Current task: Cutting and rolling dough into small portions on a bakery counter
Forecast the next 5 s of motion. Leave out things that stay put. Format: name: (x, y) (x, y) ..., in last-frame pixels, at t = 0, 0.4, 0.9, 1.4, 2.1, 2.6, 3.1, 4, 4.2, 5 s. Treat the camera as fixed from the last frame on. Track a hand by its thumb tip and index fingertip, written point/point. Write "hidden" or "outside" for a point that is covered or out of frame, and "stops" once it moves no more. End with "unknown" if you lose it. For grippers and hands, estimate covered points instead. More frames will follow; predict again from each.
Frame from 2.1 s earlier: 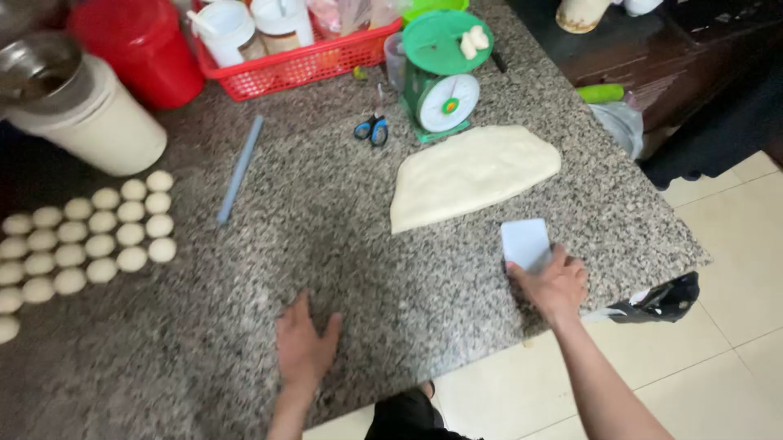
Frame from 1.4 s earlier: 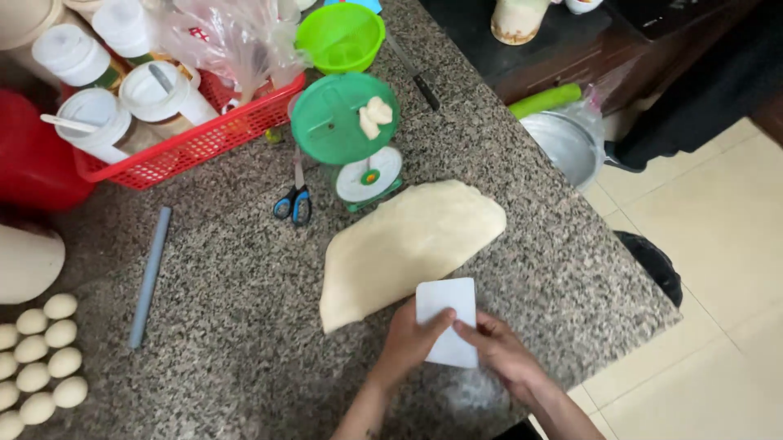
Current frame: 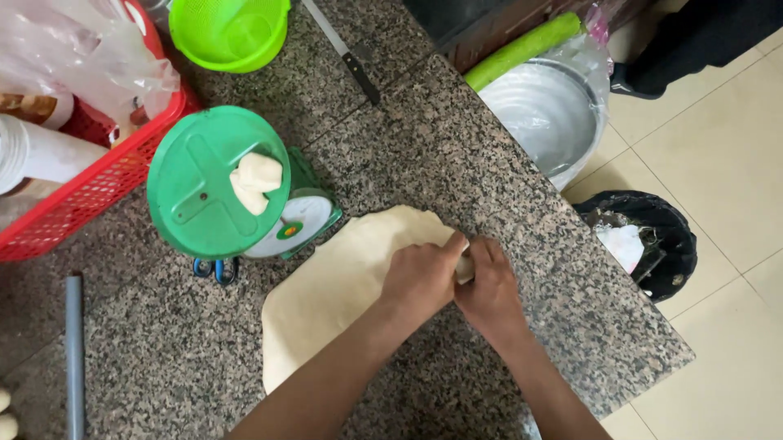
white plastic dough scraper: (464, 259) (478, 224) hidden hidden (387, 281) hidden hidden hidden hidden (350, 436)
long dough strip: hidden (446, 300) (411, 318) (405, 320) (379, 358) (375, 367) (362, 368) (349, 411) (356, 407) (380, 382)
left hand: (450, 269)/(459, 248) (474, 242)/(477, 226) (384, 321)/(403, 292) (388, 320)/(409, 286) (381, 299)/(386, 274) (317, 368)/(341, 338) (329, 371)/(348, 343) (272, 394)/(286, 379) (286, 382)/(312, 355) (355, 426)/(334, 395)
right hand: (461, 270)/(464, 257) (453, 296)/(475, 279) (391, 317)/(425, 288) (395, 318)/(419, 301) (405, 355)/(421, 326) (335, 372)/(371, 338) (324, 371)/(358, 346) (294, 419)/(304, 378) (302, 418)/(306, 380) (392, 381)/(388, 334)

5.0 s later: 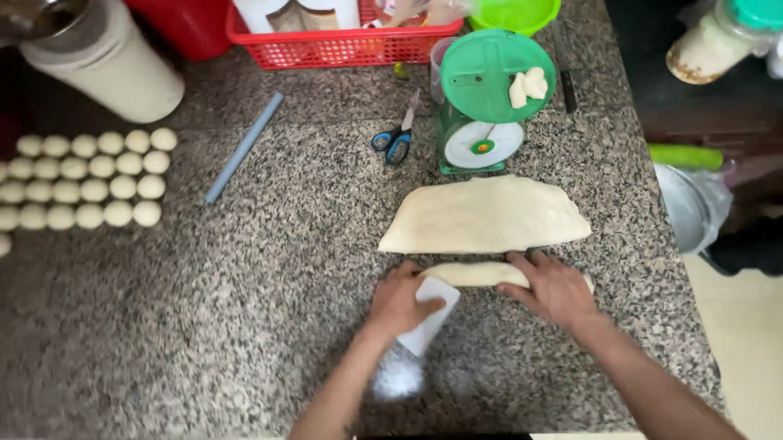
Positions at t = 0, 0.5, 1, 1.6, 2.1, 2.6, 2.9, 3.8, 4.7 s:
white plastic dough scraper: (429, 314) (356, 328) (376, 333) (422, 335) (418, 333) (394, 347) (393, 348) (434, 300) (386, 348)
long dough strip: (499, 275) (503, 342) (513, 349) (510, 345) (525, 350) stops
clump of dough scraps: (529, 87) (529, 87) (529, 87) (529, 87) (529, 87) (529, 87) (514, 96) (449, 239) (443, 254)
small dough piece: hidden hidden hidden (400, 343) (400, 343) (432, 233) (311, 251) stops
left hand: (445, 305)/(429, 281) (358, 320)/(351, 307) (386, 360)/(371, 337) (429, 369)/(421, 350) (416, 359)/(411, 328) (399, 377)/(384, 351) (398, 376)/(381, 355) (437, 322)/(437, 310) (388, 373)/(379, 353)
right hand: (500, 285)/(509, 256) (507, 341)/(514, 305) (431, 357)/(418, 327) (432, 345)/(426, 334) (430, 344)/(423, 330) (426, 248)/(423, 208) (485, 112)/(498, 80) (446, 234)/(437, 227) (437, 268)/(443, 250)

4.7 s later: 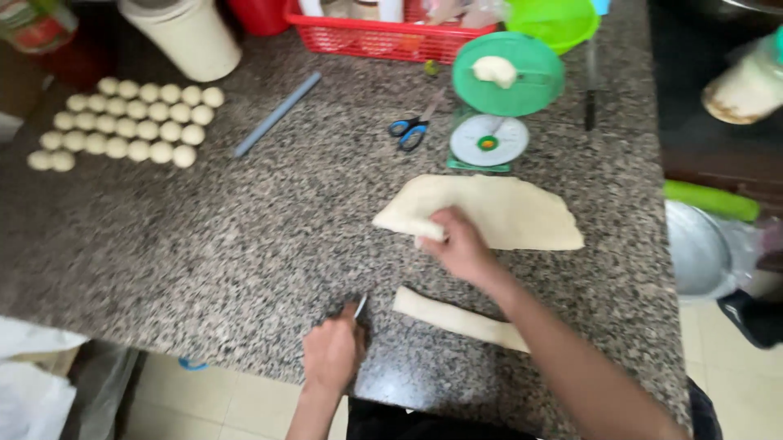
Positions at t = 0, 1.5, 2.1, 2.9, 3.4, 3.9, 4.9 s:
white plastic dough scraper: (360, 307) (402, 293) (423, 302) (377, 301) (380, 302) (428, 305) (364, 337)
long dough strip: (487, 329) (493, 324) (497, 327) (503, 329) stops
clump of dough scraps: (429, 230) (546, 74) (546, 74) (546, 74) (526, 128) (507, 177) (291, 246)
small dough piece: hidden hidden (405, 297) (411, 275) (499, 74) stops
left hand: (356, 329)/(353, 311) (396, 323)/(398, 296) (421, 332)/(415, 305) (372, 331)/(367, 307) (376, 327)/(372, 303) (405, 323)/(421, 308) (347, 357)/(354, 345)
right hand: (419, 240)/(429, 225) (415, 316)/(415, 293) (428, 318)/(425, 305) (404, 288)/(403, 263) (508, 87)/(520, 63) (492, 175)/(485, 178) (274, 251)/(271, 231)

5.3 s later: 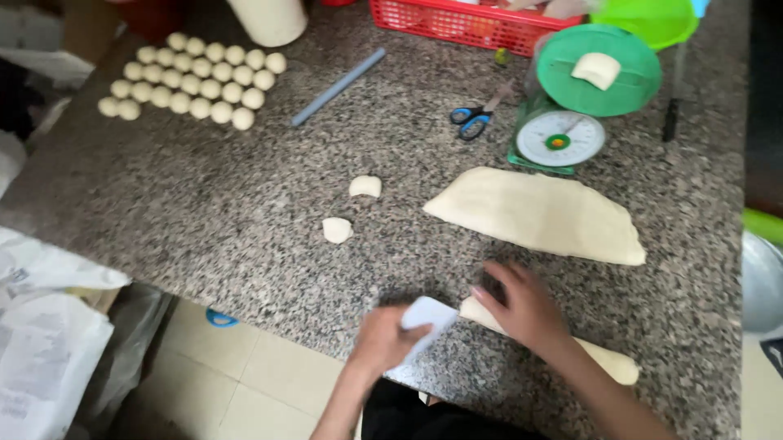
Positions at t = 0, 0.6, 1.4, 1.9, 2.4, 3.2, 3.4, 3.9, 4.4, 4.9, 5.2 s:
white plastic dough scraper: (427, 324) (502, 342) (412, 266) (446, 280) (417, 311) (406, 278) (410, 279) (452, 281) (393, 315) (387, 306) (397, 312)
long dough strip: (551, 341) (551, 344) (486, 307) (497, 312) (506, 312) (496, 311) stops
small dough piece: (596, 70) (596, 70) (596, 70) (596, 70) (596, 70) (577, 71) (579, 72) (486, 213) (427, 271) (390, 195) (374, 229)
small dough piece: hidden hidden hidden (426, 274) (424, 271) (610, 68) (618, 69) (639, 73) stops
left hand: (431, 328)/(427, 316) (506, 356)/(508, 334) (406, 288)/(401, 265) (438, 307)/(438, 292) (408, 335)/(406, 314) (402, 305)/(396, 282) (401, 301)/(400, 282) (433, 293)/(438, 290) (376, 331)/(380, 319) (370, 319)/(374, 318) (397, 333)/(388, 311)
right hand: (476, 290)/(482, 263) (538, 358)/(540, 339) (440, 301)/(443, 277) (445, 295)/(448, 282) (424, 290)/(435, 257) (591, 58)/(602, 52) (565, 78)/(593, 58) (487, 203)/(480, 200) (422, 277)/(423, 262) (383, 197)/(383, 172) (451, 267)/(452, 252)

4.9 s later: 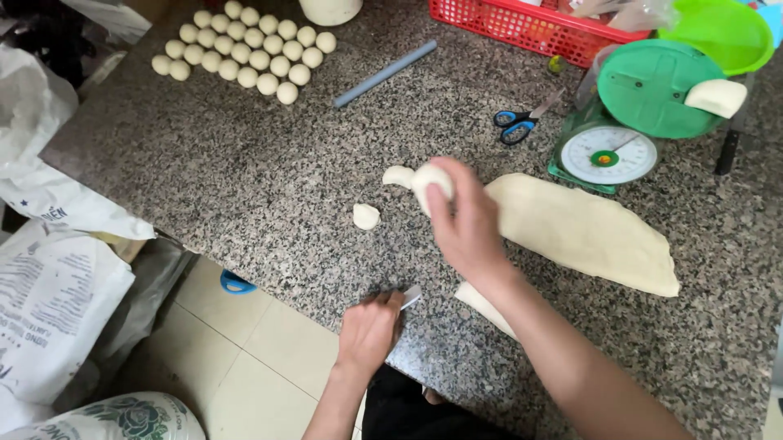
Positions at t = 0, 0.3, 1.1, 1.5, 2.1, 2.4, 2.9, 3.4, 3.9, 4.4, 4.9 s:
white plastic dough scraper: (410, 297) (418, 304) (498, 308) (493, 305) (445, 282) (455, 296) (500, 308) (423, 312) (383, 310) (381, 308) (402, 284)
long dough strip: (492, 312) (492, 312) (534, 331) (537, 331) (538, 336) (538, 336) (538, 336) (538, 336) (538, 336) (538, 336) (515, 328)
small dough piece: (432, 187) (405, 220) stops
small dough piece: (716, 98) (716, 98) (716, 98) (716, 98) (716, 98) (672, 147) (612, 215) (472, 301) (432, 311) (325, 245) (325, 245)
small dough piece: hidden hidden (477, 292) (477, 292) (586, 135) (644, 89) stops
left hand: (391, 307)/(395, 307) (416, 326)/(410, 303) (481, 337)/(487, 318) (473, 333)/(486, 302) (424, 304)/(432, 290) (442, 308)/(444, 300) (466, 313)/(483, 309) (404, 312)/(421, 303) (363, 326)/(369, 319) (359, 320)/(366, 322) (384, 296)/(385, 293)
right hand: (433, 186)/(434, 161) (481, 269)/(483, 254) (496, 324)/(497, 305) (492, 323)/(494, 303) (570, 148)/(593, 112) (643, 99)/(680, 79) (600, 214)/(599, 195) (476, 303)/(472, 283) (426, 323)/(428, 307) (329, 257)/(342, 213) (507, 342)/(520, 309)

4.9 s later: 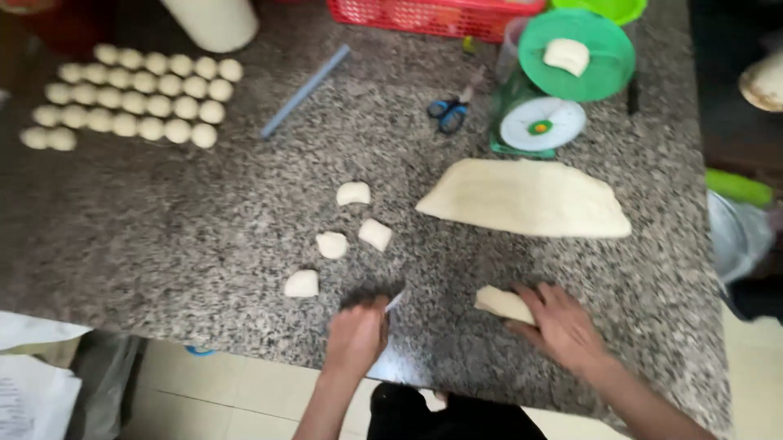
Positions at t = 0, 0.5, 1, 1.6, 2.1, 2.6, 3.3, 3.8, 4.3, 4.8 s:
white plastic dough scraper: (395, 299) (426, 279) (483, 289) (479, 273) (434, 286) (434, 287) (475, 282) (400, 339) (393, 328) (389, 317)
long dough strip: (514, 307) (481, 293) (487, 294) (484, 296) (488, 299) (488, 299) (488, 299) (488, 299) (488, 299) (482, 295)
small dough piece: (566, 55) (566, 55) (566, 55) (566, 55) (566, 55) (559, 57) (490, 212) (433, 297) (331, 197) (310, 217)
small dough piece: hidden hidden (459, 282) (459, 282) (486, 237) (532, 170) (604, 68) stops
left hand: (381, 318)/(381, 313) (431, 305)/(419, 290) (474, 319)/(476, 289) (470, 300)/(472, 270) (430, 316)/(422, 289) (434, 314)/(424, 292) (455, 299)/(464, 291) (381, 353)/(390, 340) (373, 348)/(381, 344) (382, 339)/(381, 330)
right hand: (510, 322)/(511, 286) (475, 311)/(482, 269) (479, 300)/(473, 284) (475, 305)/(469, 277) (472, 248)/(474, 226) (554, 55)/(568, 46) (495, 205)/(484, 199) (438, 308)/(440, 294) (325, 210)/(316, 177) (476, 313)/(479, 283)

